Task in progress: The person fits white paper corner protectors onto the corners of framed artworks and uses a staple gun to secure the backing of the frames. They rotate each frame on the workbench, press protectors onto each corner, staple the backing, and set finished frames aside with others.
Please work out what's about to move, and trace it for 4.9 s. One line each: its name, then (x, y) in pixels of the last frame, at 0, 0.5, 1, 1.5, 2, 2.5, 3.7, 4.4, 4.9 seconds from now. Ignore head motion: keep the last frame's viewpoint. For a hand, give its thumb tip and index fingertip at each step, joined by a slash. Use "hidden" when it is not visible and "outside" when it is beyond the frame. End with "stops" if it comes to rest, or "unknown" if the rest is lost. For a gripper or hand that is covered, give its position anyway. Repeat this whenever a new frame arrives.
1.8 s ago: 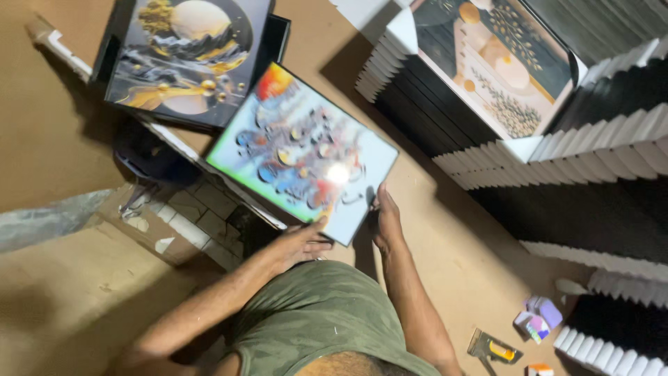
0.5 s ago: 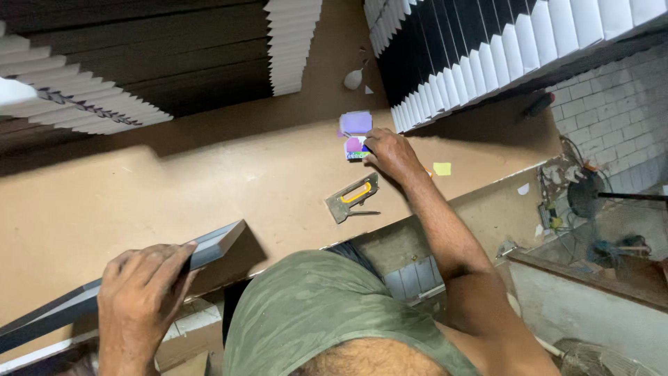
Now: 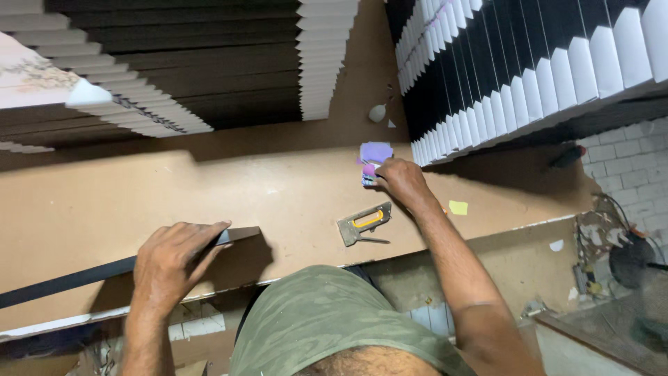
framed colorful calligraphy artwork: (125, 267) (88, 277) (85, 275) (109, 264) (108, 270) (53, 309) (108, 272) (151, 254) (146, 301)
metal staple gun with yellow grip: (364, 223) (364, 223) (364, 223) (364, 223) (364, 223) (364, 223) (268, 234) (318, 229) (318, 229)
white paper corner protector: (378, 168) (310, 173) (245, 207) (217, 223) (216, 230) (190, 235) (196, 244) (245, 233) (238, 220)
left hand: (220, 248)/(224, 223) (209, 240)/(205, 221) (212, 246)/(194, 210) (204, 229)/(189, 218) (204, 242)/(191, 239) (195, 246)/(183, 231) (216, 244)/(203, 232) (151, 330)/(133, 324) (111, 333)/(99, 313)
right hand: (372, 179)/(374, 171) (332, 185)/(332, 187) (247, 221)/(252, 208) (239, 227)/(235, 215) (216, 217)/(217, 221) (259, 217)/(269, 211) (212, 253)/(236, 243) (331, 193)/(339, 169) (349, 182)/(352, 180)

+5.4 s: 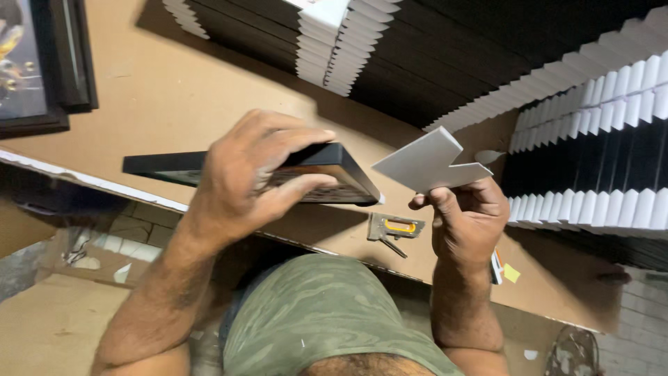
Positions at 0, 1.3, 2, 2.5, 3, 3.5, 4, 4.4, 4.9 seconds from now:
framed colorful calligraphy artwork: (266, 175) (300, 196) (229, 158) (225, 166) (230, 155) (245, 167) (290, 213) (259, 185) (255, 185)
metal staple gun with yellow grip: (395, 229) (395, 229) (375, 231) (332, 213) (364, 223) (384, 226) stops
white paper corner protector: (380, 198) hidden (254, 83) (258, 96) (257, 83) (264, 84) (293, 190) hidden hidden
white paper corner protector: (430, 165) (343, 204) (315, 195) (307, 195) (316, 198) (331, 185) (399, 211) (395, 207) hidden
white paper corner protector: hidden hidden hidden hidden hidden hidden (481, 195) (396, 176) (355, 173)
left hand: (325, 184)/(321, 132) (333, 207)/(346, 172) (330, 198)/(326, 190) (325, 201)/(321, 190) (296, 225)/(287, 203) (220, 254)/(221, 238) (241, 235)/(259, 215) (361, 211)/(349, 153) (352, 203)/(336, 178)
right hand: (437, 187)/(441, 185) (356, 178)/(352, 192) (364, 233)/(376, 226) (306, 212)/(326, 211) (342, 218)/(362, 204) (462, 209)/(473, 195) (488, 194)/(489, 190) (428, 191)/(433, 180) (397, 196)/(403, 183)

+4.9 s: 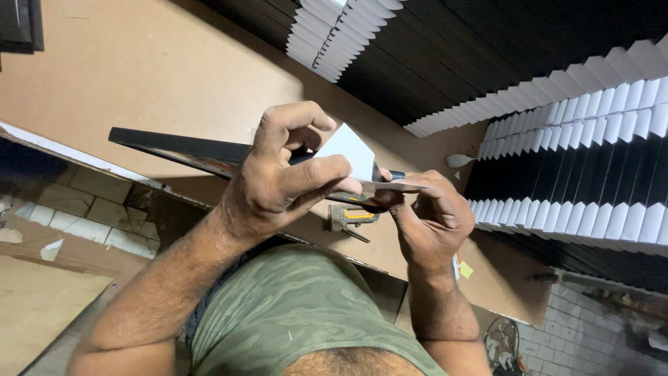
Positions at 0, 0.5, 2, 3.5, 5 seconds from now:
framed colorful calligraphy artwork: (250, 162) (287, 179) (232, 151) (225, 166) (284, 189)
metal staple gun with yellow grip: (353, 218) hidden (330, 211) (373, 227) (373, 227)
white paper corner protector: hidden hidden (152, 109) (32, 158) (154, 155)
white paper corner protector: (355, 162) (367, 210) (319, 188) (346, 188) hidden
white paper corner protector: hidden hidden hidden (443, 165) (328, 195)
left hand: (351, 192)/(342, 164) (362, 229)/(377, 188) (334, 197)/(332, 184) (272, 152)/(276, 114) (313, 206)/(339, 174)
right hand: (390, 190)/(399, 176) (366, 186)/(359, 206) (313, 198)/(329, 204) (452, 181)/(452, 177) (328, 161)/(325, 177)

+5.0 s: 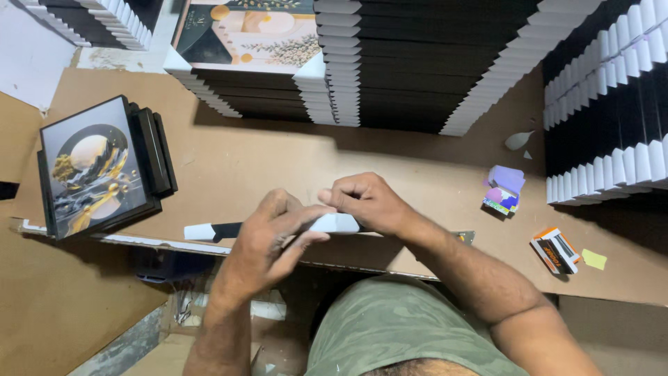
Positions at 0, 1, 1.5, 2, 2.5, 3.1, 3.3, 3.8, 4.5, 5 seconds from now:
framed colorful calligraphy artwork: (287, 228) (306, 215) (308, 213) (309, 210) (192, 163) (240, 23) (265, 30) (268, 29) (279, 30) (279, 30)
framed moon and gold landscape artwork: (92, 167) (92, 167) (92, 167) (92, 167) (92, 167) (92, 167) (92, 167) (92, 167) (92, 167) (110, 172)
metal staple gun with yellow grip: (459, 238) (428, 250) (401, 245) (440, 233) stops
white paper corner protector: (198, 232) (304, 288) (303, 289) (291, 283) (108, 273) (138, 70) (165, 62) (168, 61) (173, 56) (173, 56)
white paper corner protector: hidden (246, 193) (246, 193) (243, 188) (279, 193) (301, 60) (316, 71) (308, 64) (303, 62) (303, 62)
white paper corner protector: hidden (315, 145) (321, 148) (312, 143) (280, 60) outside outside outside stops
white paper corner protector: (335, 222) (373, 236) (372, 237) (370, 240) outside outside outside outside outside hidden
left hand: (317, 234)/(322, 204) (384, 242)/(378, 233) (386, 242)/(379, 233) (328, 274)/(326, 262) (85, 230)/(77, 207) (132, 16)/outside (162, 11)/outside outside (178, 76)/(141, 13) (163, 164)/(135, 152)
right hand: (333, 196)/(341, 209) (405, 255)/(418, 247) (370, 251)/(390, 245) (421, 239)/(435, 231) (352, 210)/(360, 203) (275, 202)/(305, 155) (274, 194)/(304, 153) (265, 193)/(297, 151) (254, 191)/(290, 147) (261, 180)/(289, 148)

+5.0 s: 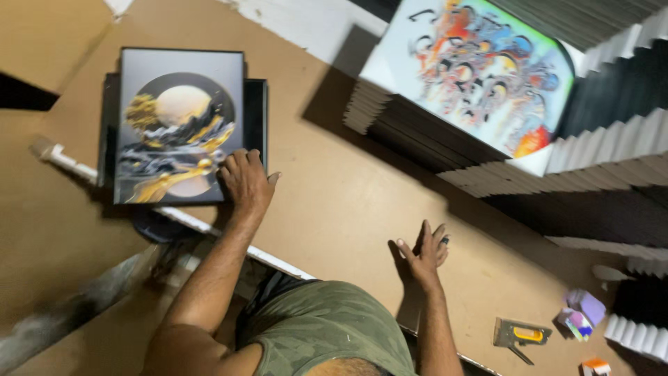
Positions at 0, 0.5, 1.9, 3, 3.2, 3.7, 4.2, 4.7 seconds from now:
framed moon and gold landscape artwork: (179, 126) (172, 131) (454, 317) outside outside outside outside (470, 317)
metal staple gun with yellow grip: (521, 335) (521, 335) (521, 335) (521, 335) hidden hidden hidden (509, 342)
white paper corner protector: hidden hidden hidden outside outside outside outside (493, 334)
left hand: (284, 171)/(263, 148) (151, 177)/(103, 200) (450, 306)/(461, 284) outside outside outside outside (499, 344)/(498, 336)
right hand: (390, 235)/(425, 208) (348, 237)/(355, 216) (596, 347)/(621, 339) outside outside outside (590, 367)/(585, 361) (521, 370)/(531, 355)

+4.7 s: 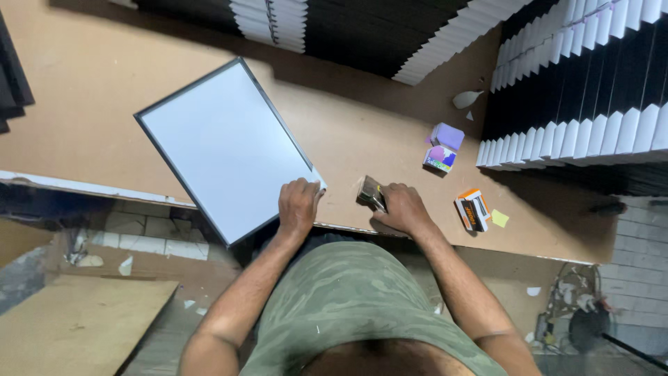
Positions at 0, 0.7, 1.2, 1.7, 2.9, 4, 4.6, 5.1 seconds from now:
framed moon and gold landscape artwork: (228, 151) (215, 153) (221, 151) (220, 208) (206, 207) (235, 169) stops
metal staple gun with yellow grip: (374, 195) (332, 192) (379, 195) (381, 195) (381, 195) (374, 201) (349, 196) (400, 206)
white paper corner protector: (317, 181) (308, 180) (316, 181) (358, 180) hidden (290, 97) (291, 98) (296, 95)
white paper corner protector: hidden hidden hidden (448, 157) (326, 184) (331, 183) (329, 183) (335, 185)
left hand: (327, 189)/(322, 180) (322, 186)/(316, 177) (257, 228)/(248, 216) (186, 270)/(188, 246) (314, 206)/(295, 185) (344, 188)/(339, 178) (345, 193)/(339, 184) (211, 228)/(216, 220)
right hand: (371, 212)/(381, 196) (310, 193)/(331, 192) (373, 181)/(395, 172) (450, 158)/(446, 152) (350, 177)/(349, 164) (362, 207)/(375, 205) (328, 198)/(342, 195) (403, 175)/(425, 166)

